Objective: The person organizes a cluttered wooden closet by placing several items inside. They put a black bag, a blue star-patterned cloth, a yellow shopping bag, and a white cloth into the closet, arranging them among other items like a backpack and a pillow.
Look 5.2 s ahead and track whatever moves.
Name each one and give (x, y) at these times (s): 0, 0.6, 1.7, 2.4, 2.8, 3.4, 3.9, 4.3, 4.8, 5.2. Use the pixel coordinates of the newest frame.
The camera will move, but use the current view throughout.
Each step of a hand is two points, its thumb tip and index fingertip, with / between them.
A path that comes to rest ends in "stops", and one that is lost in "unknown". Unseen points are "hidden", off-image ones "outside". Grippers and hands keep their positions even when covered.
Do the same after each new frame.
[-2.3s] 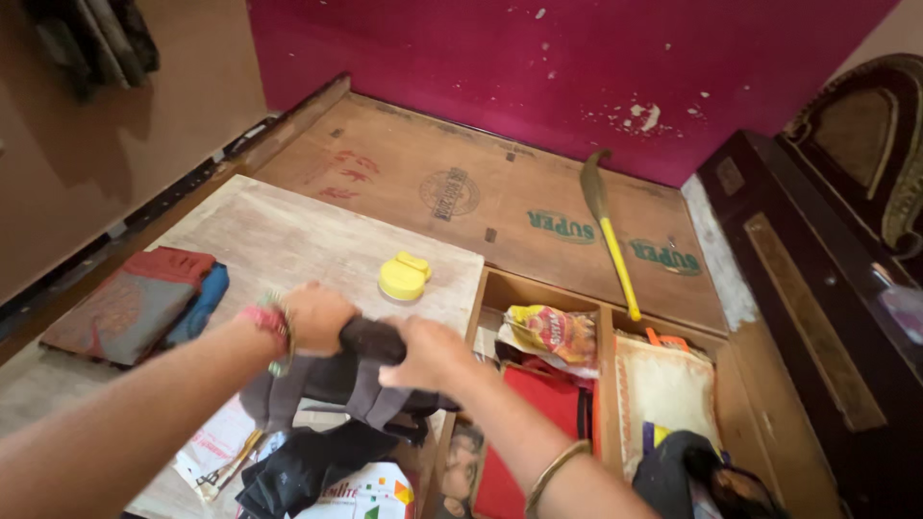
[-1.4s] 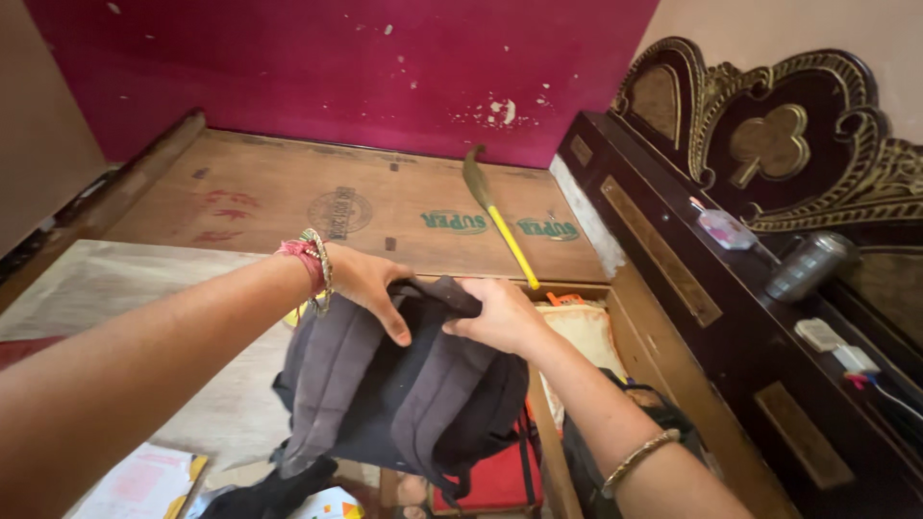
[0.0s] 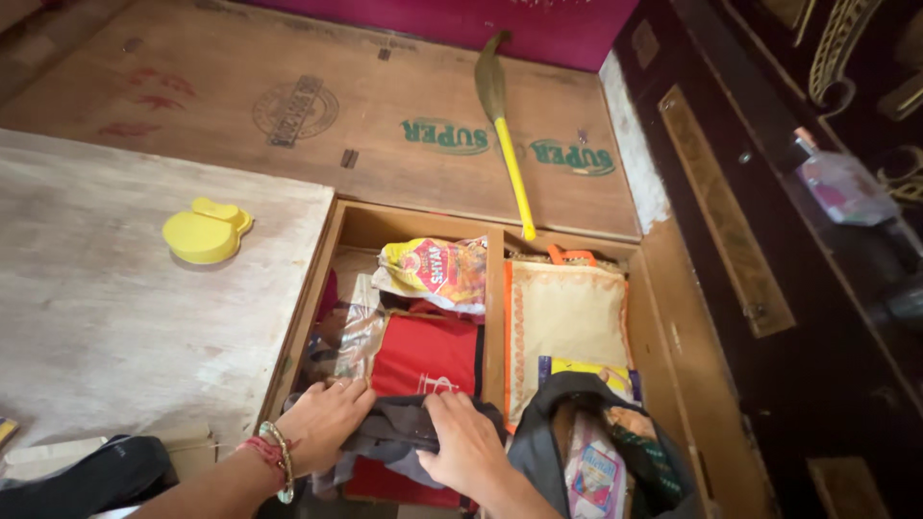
black backpack with orange stripe: (397, 435) (380, 390) (501, 306) (630, 298) (572, 328) stops
gray bag with orange lining: (598, 454) (598, 454) (598, 454) (598, 454) (598, 454) (573, 452) (588, 469) (648, 465) (609, 444) (433, 383)
left hand: (334, 448)/(370, 400) (339, 410)/(353, 393) (484, 292)/(520, 251) (619, 316)/(640, 295) (523, 373)/(535, 346) (555, 431)/(527, 412) (519, 452)/(511, 447) (617, 495)/(581, 493) (565, 489)/(518, 474) (412, 393)/(383, 399)
right hand: (423, 450)/(430, 407) (386, 461)/(404, 409) (561, 316)/(572, 279) (679, 360)/(687, 321) (599, 401)/(590, 379) (587, 426)/(596, 410) (659, 499)/(661, 487) (693, 508)/(688, 507) (683, 489)/(638, 446) (474, 379)/(475, 382)

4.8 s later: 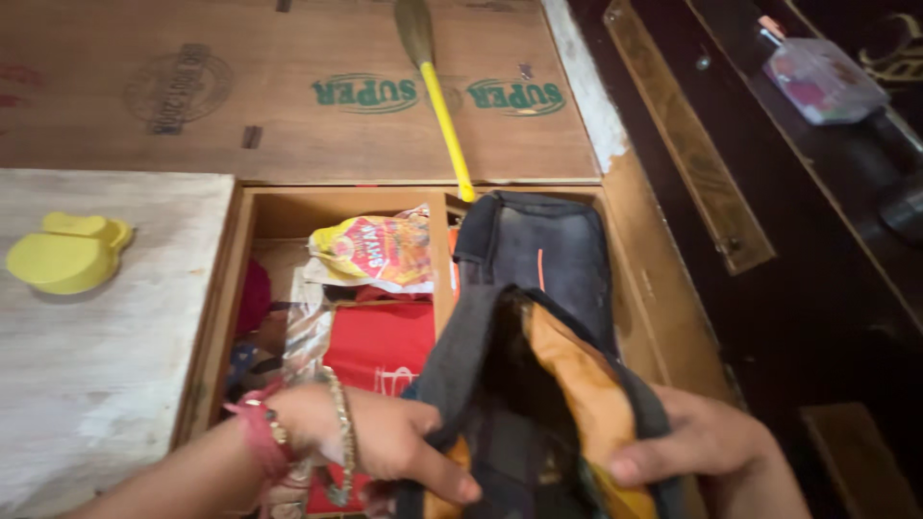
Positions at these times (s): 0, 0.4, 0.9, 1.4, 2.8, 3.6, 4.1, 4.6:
gray bag with orange lining: (534, 418) (360, 371) (382, 362) (378, 352) (383, 351) (375, 342) stops
left hand: (469, 492)/(424, 474) (331, 383)/(301, 396) (356, 347)/(339, 353) (391, 361)/(365, 345) (244, 454)/(251, 430) (132, 490)/(147, 462) (203, 385)/(227, 343) (261, 330)/(273, 298)
right hand: (621, 465)/(570, 415) (390, 358)/(398, 360) (402, 308)/(416, 306) (383, 296)/(397, 270) (342, 461)/(347, 442) outside/(239, 509) (250, 434)/(261, 428) (272, 361)/(271, 362)

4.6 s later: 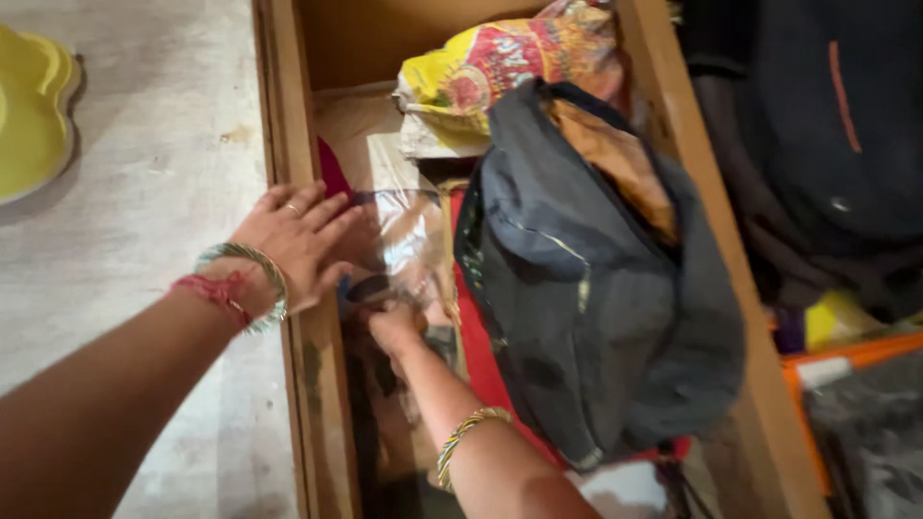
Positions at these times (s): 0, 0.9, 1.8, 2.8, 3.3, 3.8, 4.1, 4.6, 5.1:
blue star-patterned cloth bag: (350, 293) (357, 283) (406, 365) (450, 386) (454, 415) (467, 432) outside outside outside
left hand: (348, 267)/(354, 206) (335, 268)/(334, 241) (320, 255)/(321, 236) (334, 340)/(347, 317) (342, 348)/(353, 317) (244, 370)/(276, 323) outside outside outside/(92, 502)
right hand: (355, 306)/(352, 306) (337, 307)/(338, 298) (425, 378)/(421, 371) (372, 355)/(390, 282) (425, 369)/(439, 336) outside/(497, 485) unknown

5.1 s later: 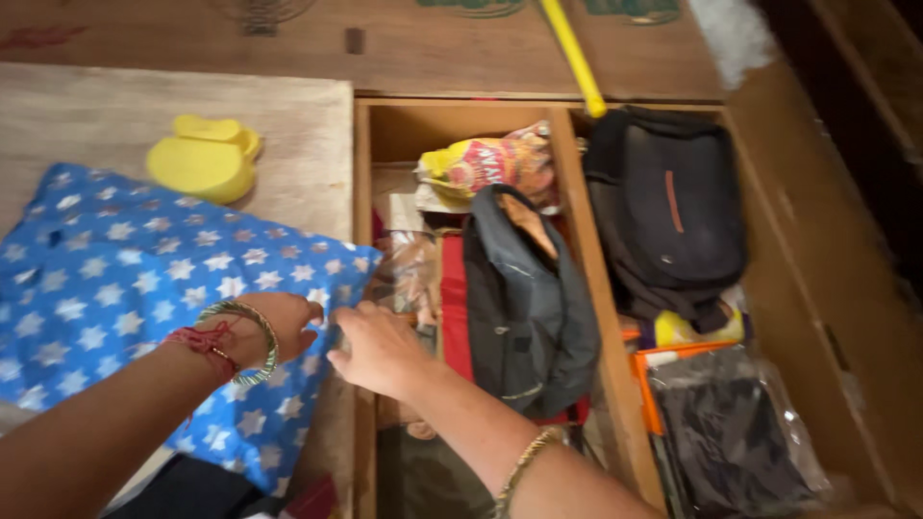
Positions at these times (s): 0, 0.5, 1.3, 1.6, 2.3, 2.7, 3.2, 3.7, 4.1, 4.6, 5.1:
left hand: (309, 335)/(314, 321) (455, 373)/(453, 362) (659, 474)/(646, 452) (725, 518)/(711, 499) outside outside outside outside outside outside outside
right hand: (330, 357)/(335, 319) (515, 420)/(516, 392) outside/(708, 488) outside outside outside outside outside outside outside outside

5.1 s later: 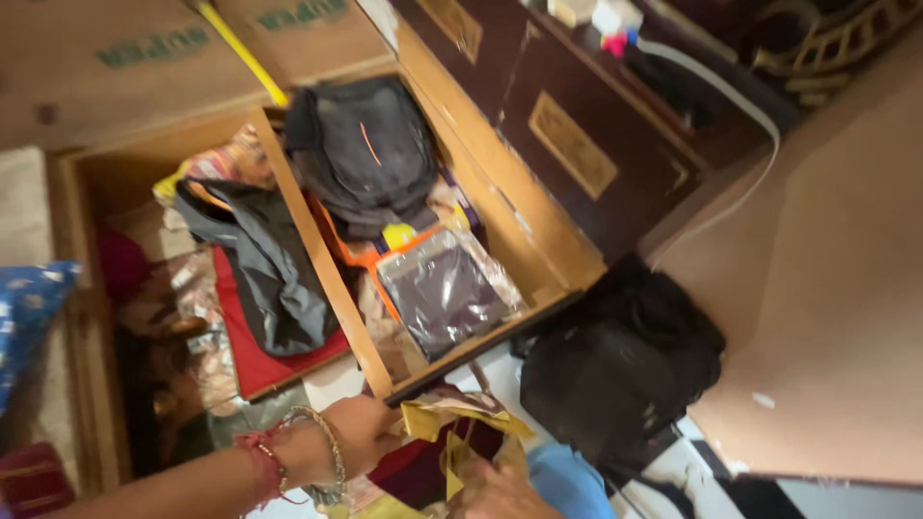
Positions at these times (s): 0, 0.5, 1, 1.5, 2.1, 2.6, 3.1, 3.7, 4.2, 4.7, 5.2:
yellow printed shopping bag: (433, 461) outside (361, 202) (362, 153) (292, 44) (378, 202) (387, 214) (382, 211) (377, 209) (377, 233) (374, 239)
left hand: (398, 445)/(395, 433) (325, 347)/(314, 350) (373, 246)/(370, 246) (362, 253)/(358, 259) (366, 260)/(380, 257) (356, 251)/(369, 250) (342, 240)/(343, 248) (341, 239)/(337, 252) (339, 244)/(340, 252) (335, 240)/(337, 248) (330, 233)/(343, 237)
right hand: (464, 512)/(453, 506) (509, 457)/(518, 445) (503, 356)/(508, 351) (469, 367)/(473, 360) (497, 371)/(501, 373) (431, 299)/(419, 290) (467, 337)/(454, 333) (447, 324)/(434, 320) (461, 342)/(453, 342) (409, 290)/(429, 298) (492, 318)/(445, 273)

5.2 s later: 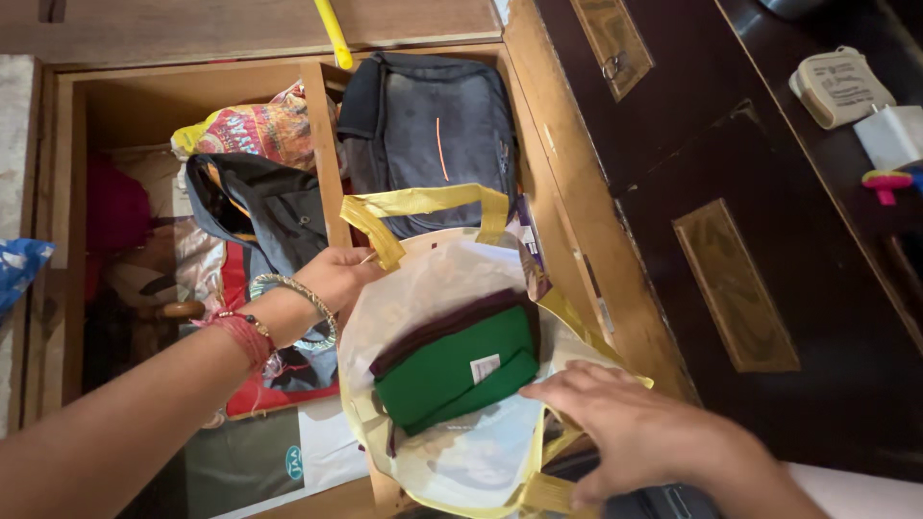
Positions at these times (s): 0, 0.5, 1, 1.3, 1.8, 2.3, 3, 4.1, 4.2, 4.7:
yellow printed shopping bag: (461, 368) (468, 345) (473, 320) (487, 294) (482, 298) (469, 308) (470, 307) (466, 272) (461, 254) (469, 308)
left hand: (385, 267)/(398, 271) (374, 250)/(407, 272) (341, 227)/(379, 250) (386, 268)/(360, 281) (481, 324)/(481, 281) (430, 303)/(422, 279) (409, 281)/(378, 270) (401, 278)/(407, 282) (389, 273)/(397, 277) (371, 294)/(356, 320)
right hand: (583, 507)/(524, 392) (550, 406)/(549, 393) (569, 284)/(545, 264) (530, 218)/(562, 156) (509, 293)/(518, 253) (495, 279)/(506, 267) (527, 275)/(567, 262) (572, 240)/(563, 249) (582, 236)/(585, 244) (563, 285)/(614, 258)

